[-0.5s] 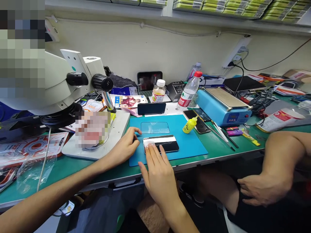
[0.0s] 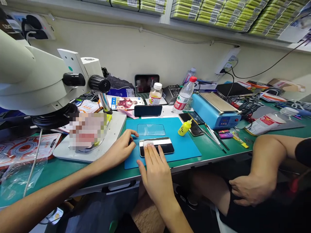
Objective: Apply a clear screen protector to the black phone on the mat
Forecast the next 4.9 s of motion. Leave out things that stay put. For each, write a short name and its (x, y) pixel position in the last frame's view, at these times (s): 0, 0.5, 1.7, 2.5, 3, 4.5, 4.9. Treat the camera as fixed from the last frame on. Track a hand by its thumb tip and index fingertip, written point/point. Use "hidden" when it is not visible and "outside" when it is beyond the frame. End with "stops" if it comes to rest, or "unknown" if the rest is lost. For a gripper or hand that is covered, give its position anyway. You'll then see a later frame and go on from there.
white cleaning wipe: (148, 144) (150, 140) (155, 139) (159, 142) (163, 145) (170, 145) (169, 147)
left hand: (133, 141)/(138, 135) (134, 140)/(138, 135) (120, 117)/(121, 132) (124, 119)/(127, 134) (126, 122)/(133, 130) (142, 146)/(140, 150) (139, 145)/(151, 127)
right hand: (139, 159)/(143, 144) (143, 155)/(145, 142) (147, 153)/(149, 141) (153, 157)/(153, 142) (159, 160)/(159, 144) (168, 158)/(166, 145) (170, 158)/(166, 145)

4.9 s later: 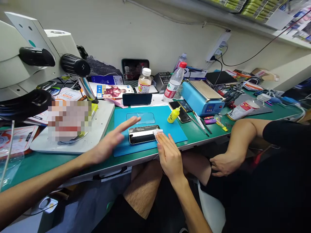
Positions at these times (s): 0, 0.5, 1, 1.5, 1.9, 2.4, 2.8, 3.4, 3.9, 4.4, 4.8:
white cleaning wipe: (158, 133) (159, 133) (157, 132) (153, 132) (147, 134) (145, 136) (139, 129) (136, 134) (131, 135) (131, 138) (178, 131)
left hand: (125, 132)/(138, 115) (134, 141)/(134, 125) (137, 145)/(138, 126) (134, 143)/(135, 124) (134, 143)/(134, 122) (134, 143)/(134, 121) (127, 127)/(126, 128) (124, 123)/(124, 128) (124, 122)/(122, 128) (124, 122)/(122, 127) (126, 125)/(126, 122)
right hand: (159, 143)/(155, 132) (159, 142)/(155, 132) (157, 143)/(154, 132) (152, 144)/(149, 132) (148, 146)/(145, 133) (146, 149)/(142, 136) (139, 143)/(136, 131) (137, 148)/(133, 136) (132, 149)/(126, 137) (136, 149)/(126, 142) (186, 129)/(184, 126)

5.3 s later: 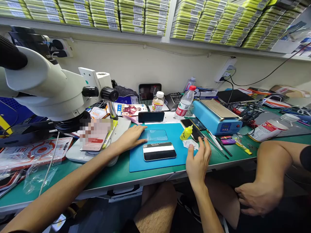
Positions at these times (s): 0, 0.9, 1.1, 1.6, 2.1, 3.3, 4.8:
clear screen protector: (155, 135) (158, 133) (158, 134) (163, 138) (161, 143) (163, 143) (158, 147)
left hand: (146, 141)/(148, 129) (149, 140)/(146, 131) (150, 141)/(147, 132) (132, 126)/(134, 137) (128, 124)/(137, 125) (151, 158)/(155, 143) (150, 159)/(158, 144)
right hand: (191, 146)/(199, 136) (184, 131)/(174, 124) (177, 135)/(175, 123) (185, 137)/(179, 129) (183, 138)/(177, 131) (175, 152)/(175, 133) (174, 151)/(175, 129)

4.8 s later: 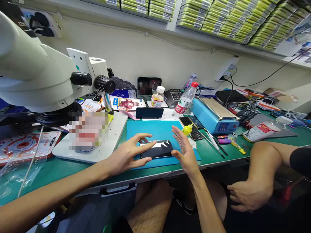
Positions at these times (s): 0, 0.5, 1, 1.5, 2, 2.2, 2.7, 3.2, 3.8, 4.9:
left hand: (148, 158)/(157, 142) (148, 161)/(158, 149) (149, 158)/(153, 138) (146, 159)/(148, 136) (146, 158)/(146, 137) (145, 159)/(147, 137) (146, 159)/(144, 140) (145, 158)/(142, 143) stops
right hand: (174, 150)/(175, 127) (169, 159)/(171, 135) (169, 153)/(169, 135) (166, 153)/(166, 137) (166, 154)/(166, 138) (166, 155)/(166, 139) stops

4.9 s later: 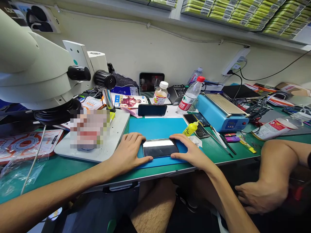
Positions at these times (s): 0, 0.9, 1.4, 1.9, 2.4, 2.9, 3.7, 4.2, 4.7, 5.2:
right hand: (170, 154)/(169, 138) (171, 154)/(169, 138) (171, 154)/(169, 137) (171, 154)/(169, 138) (171, 154)/(169, 138) (171, 155)/(167, 137) (150, 153)/(149, 140) (146, 167)/(144, 151) (150, 164)/(144, 154) (153, 160)/(148, 154)

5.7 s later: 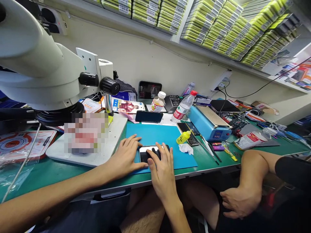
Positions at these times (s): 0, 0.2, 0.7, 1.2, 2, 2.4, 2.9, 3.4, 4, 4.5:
right hand: (148, 158)/(146, 149) (149, 154)/(147, 146) (146, 159)/(149, 146) (147, 163)/(151, 149) (152, 174)/(156, 156) (159, 160)/(159, 151) (151, 162)/(155, 151) (161, 165)/(158, 152) (160, 157)/(158, 146) (159, 154)/(156, 144)

